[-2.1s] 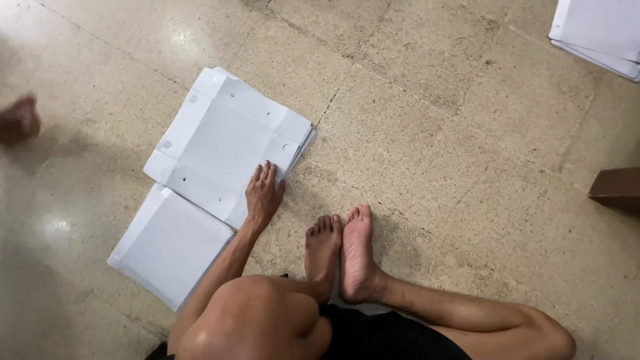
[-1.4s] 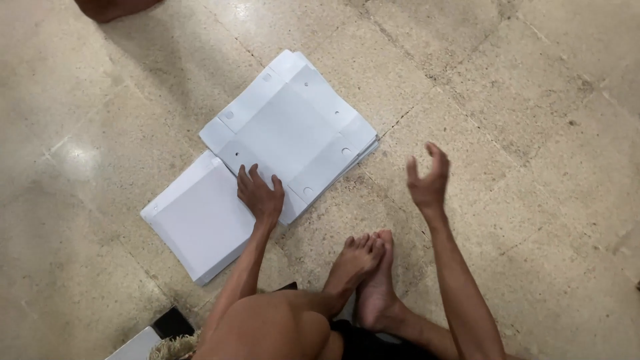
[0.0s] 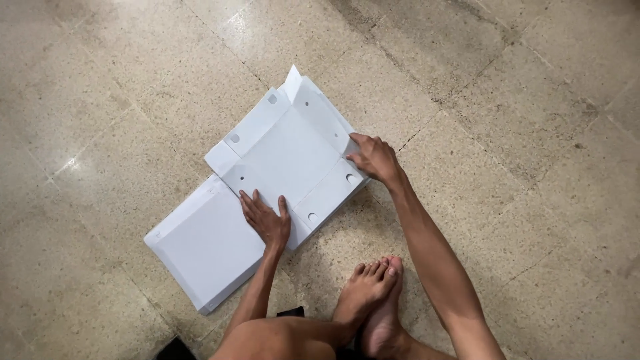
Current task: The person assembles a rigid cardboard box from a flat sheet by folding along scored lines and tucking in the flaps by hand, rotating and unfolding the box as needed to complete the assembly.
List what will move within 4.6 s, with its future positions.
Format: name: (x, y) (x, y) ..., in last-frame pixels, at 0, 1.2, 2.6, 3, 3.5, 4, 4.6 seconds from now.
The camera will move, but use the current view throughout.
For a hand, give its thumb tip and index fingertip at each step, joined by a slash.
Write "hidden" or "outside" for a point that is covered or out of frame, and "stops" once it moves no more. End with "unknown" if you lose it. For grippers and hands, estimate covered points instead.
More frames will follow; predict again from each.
white and grey cardboard box blank: (290, 160) (565, 221) (498, 228) (500, 232) (497, 234) (495, 246) (491, 244)
left hand: (283, 197)/(258, 190) (283, 201)/(263, 189) (391, 226)/(388, 220) (412, 263)/(419, 247) (413, 262)/(430, 245) (414, 269)/(428, 262) (420, 272)/(434, 256)
right hand: (345, 159)/(348, 142) (602, 298)/(606, 277) (478, 299)/(505, 293) (481, 300)/(492, 296) (451, 278)/(469, 268) (445, 286)/(467, 277) (440, 282)/(467, 275)

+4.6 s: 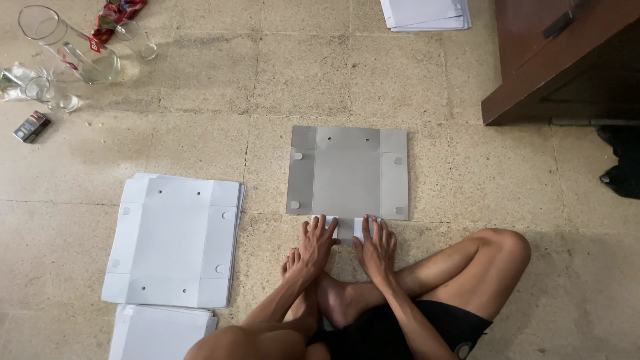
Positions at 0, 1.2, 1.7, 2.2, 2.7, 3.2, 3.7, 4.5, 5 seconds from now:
left hand: (338, 243)/(334, 223) (326, 228)/(317, 207) (326, 227)/(304, 199) (320, 232)/(331, 204) (324, 228)/(332, 198) (325, 226)/(332, 185) (324, 225)/(330, 170) (330, 212)/(333, 165) (330, 211)/(336, 159)
right hand: (354, 238)/(364, 217) (362, 231)/(367, 218) (360, 229)/(397, 204) (361, 230)/(370, 203) (362, 228)/(365, 203) (362, 226)/(369, 189) (358, 227)/(369, 180) (357, 202)/(369, 180) (357, 202)/(362, 164)

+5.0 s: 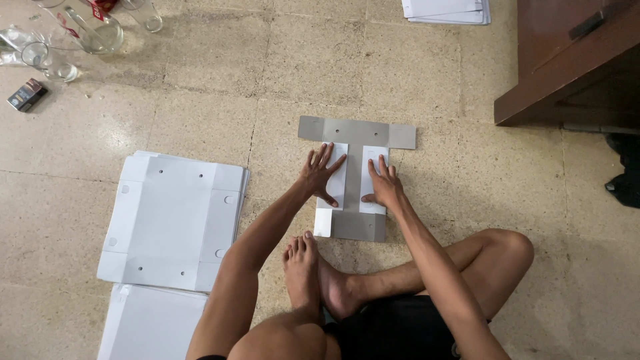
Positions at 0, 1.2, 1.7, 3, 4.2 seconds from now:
white and grey cardboard box blank: (353, 179) (353, 180) (355, 193) (352, 196) (350, 197)
left hand: (336, 209)/(345, 156) (339, 195)/(339, 153) (340, 177)/(339, 168) (342, 168)/(342, 149) (342, 169)/(339, 147)
right hand: (363, 200)/(371, 161) (369, 192)/(371, 156) (371, 177)/(378, 173) (370, 170)/(370, 151) (362, 160)/(367, 144)

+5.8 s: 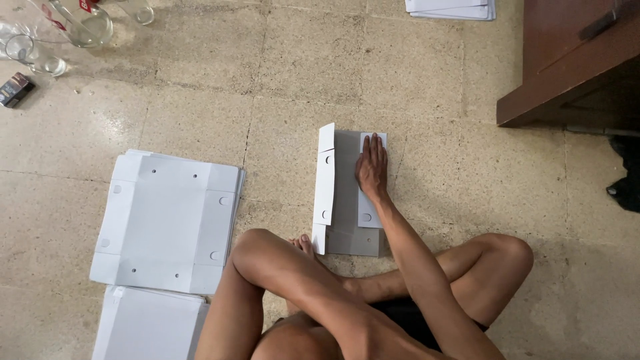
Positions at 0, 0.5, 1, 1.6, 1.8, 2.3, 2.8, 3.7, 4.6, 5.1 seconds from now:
right hand: (361, 155)/(366, 137) (363, 155)/(368, 137) (362, 157)/(368, 138) (360, 154)/(372, 136) (353, 154)/(373, 137) (376, 166)/(378, 141) (394, 136)/(393, 135) (393, 132)/(394, 133) (382, 163)/(379, 146) (384, 169)/(379, 151)

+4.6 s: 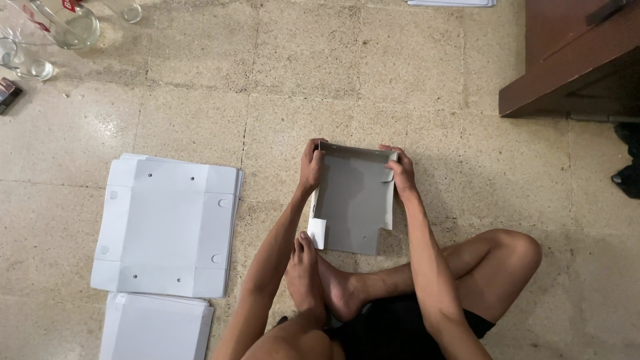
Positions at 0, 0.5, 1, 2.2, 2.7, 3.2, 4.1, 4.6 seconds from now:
left hand: (324, 153)/(328, 143) (328, 164)/(330, 141) (328, 163)/(329, 144) (325, 164)/(326, 146) (325, 162)/(328, 144) (326, 164)/(318, 142) (322, 165)/(320, 142) (361, 170)/(369, 161)
right hand: (383, 165)/(381, 147) (386, 170)/(381, 152) (386, 168)/(382, 154) (384, 167)/(381, 155) (385, 167)/(381, 153) (392, 169)/(396, 152) stops

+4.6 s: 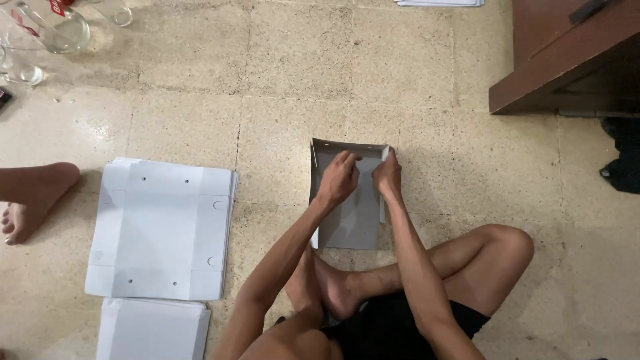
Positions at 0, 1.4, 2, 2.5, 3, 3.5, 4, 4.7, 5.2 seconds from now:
white and grey cardboard box blank: (349, 194) (346, 193) (345, 193) (343, 193) (343, 193) (342, 193) (341, 192) (332, 174) (344, 188)
left hand: (353, 167)/(360, 157) (385, 161)/(380, 155) (375, 160)/(379, 156) (372, 161)/(377, 157) (376, 164)/(379, 154) (379, 167)/(382, 153) (382, 175)/(381, 151) (388, 182)/(385, 183) (388, 216)/(389, 215)
right hand: (385, 163)/(388, 148) (381, 168)/(382, 143) (389, 158)/(386, 161) (388, 159)/(384, 165) (386, 159)/(383, 165) (385, 159)/(382, 163) (382, 154)/(379, 160) (394, 179)/(390, 185) (401, 219)/(395, 223)

